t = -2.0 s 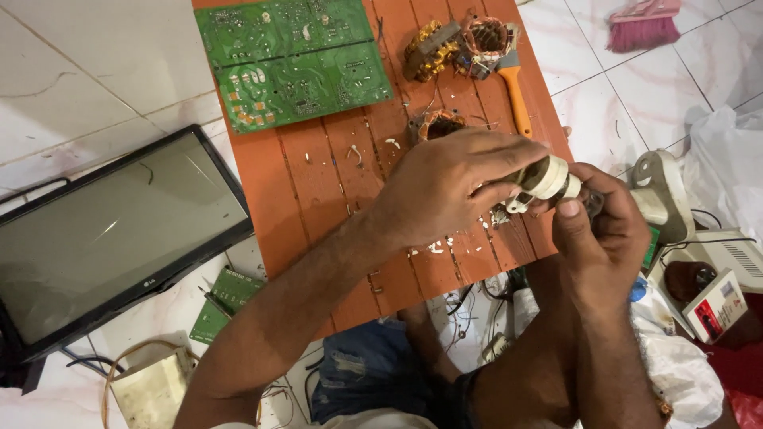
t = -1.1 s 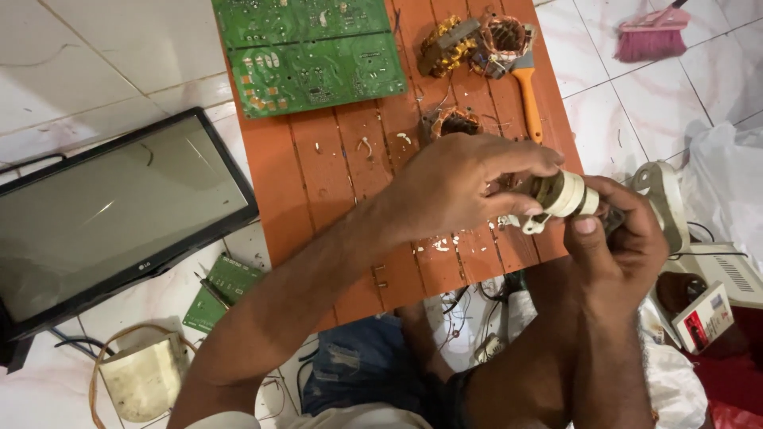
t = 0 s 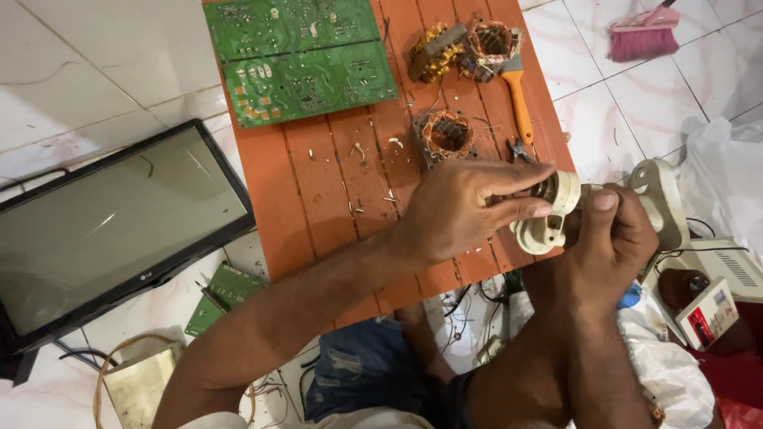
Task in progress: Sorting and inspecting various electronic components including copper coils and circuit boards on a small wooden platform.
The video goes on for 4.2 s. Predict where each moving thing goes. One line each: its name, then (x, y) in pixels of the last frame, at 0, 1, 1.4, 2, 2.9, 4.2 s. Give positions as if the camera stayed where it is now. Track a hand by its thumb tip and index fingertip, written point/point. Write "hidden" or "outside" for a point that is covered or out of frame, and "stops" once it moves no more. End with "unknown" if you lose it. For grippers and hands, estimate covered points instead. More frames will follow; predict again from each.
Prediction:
cream plastic fan gearbox with metal link: (550, 210) (540, 216) (541, 238) (541, 225) (526, 225) (526, 230)
left hand: (544, 216)/(551, 172) (548, 223)/(572, 177) (550, 244)/(570, 201) (544, 218)/(568, 175) (539, 224)/(562, 184) (538, 242)/(570, 178)
right hand: (605, 193)/(579, 211) (563, 220)/(561, 180) (585, 223)/(561, 197) (575, 217)/(577, 207) (579, 221)/(558, 200) (566, 222)/(542, 216)

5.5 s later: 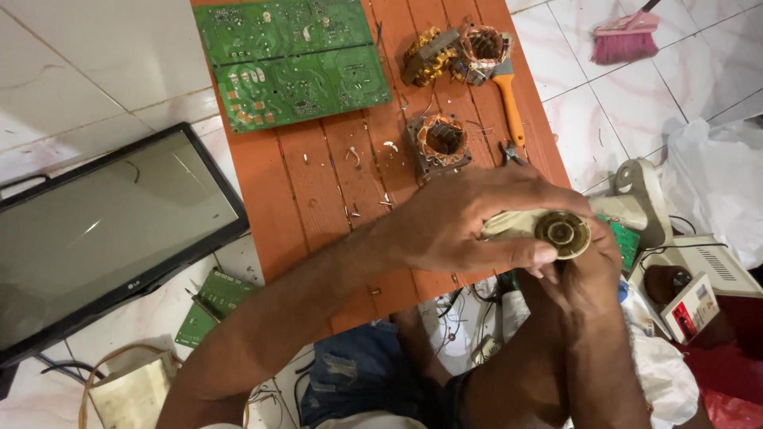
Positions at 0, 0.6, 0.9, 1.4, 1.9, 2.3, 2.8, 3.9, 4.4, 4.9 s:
cream plastic fan gearbox with metal link: (542, 231) (536, 214) (539, 214) (529, 203) (525, 200) (518, 192) (512, 182) (520, 188) (523, 188) (528, 193)
left hand: (545, 257)/(578, 212) (536, 236)/(549, 190) (538, 239)/(554, 200) (533, 216)/(548, 194) (534, 190)/(545, 185) (531, 189)/(530, 177) (523, 184)/(518, 171) (528, 185)/(533, 174) (533, 202)/(543, 184) (548, 199)/(555, 189)
right hand: (570, 233)/(553, 237) (567, 240)/(542, 220) (592, 220)/(539, 224) (567, 218)/(538, 220) (566, 216)/(533, 215) (555, 200)/(520, 217) (550, 194)/(512, 192) (526, 210)/(541, 183) (571, 197)/(524, 191) (572, 204)/(533, 207)

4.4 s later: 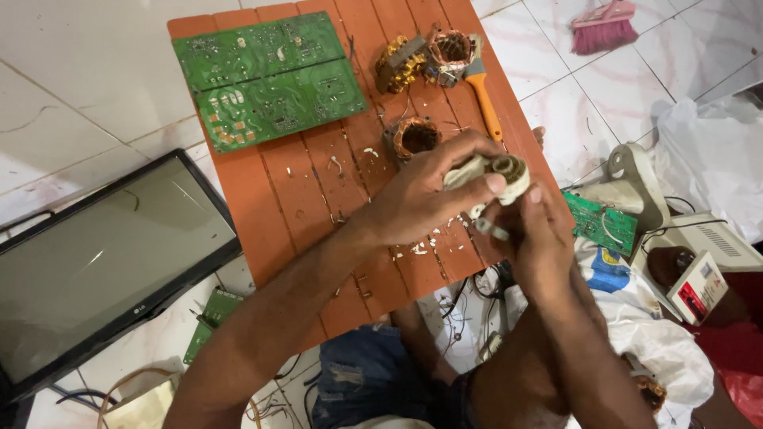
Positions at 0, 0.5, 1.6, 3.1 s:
cream plastic fan gearbox with metal link: (490, 180) (496, 185) (493, 184) (478, 195)
right hand: (536, 184)/(496, 184) (542, 191)/(508, 198) (523, 195)/(495, 171) (484, 199)/(484, 191)

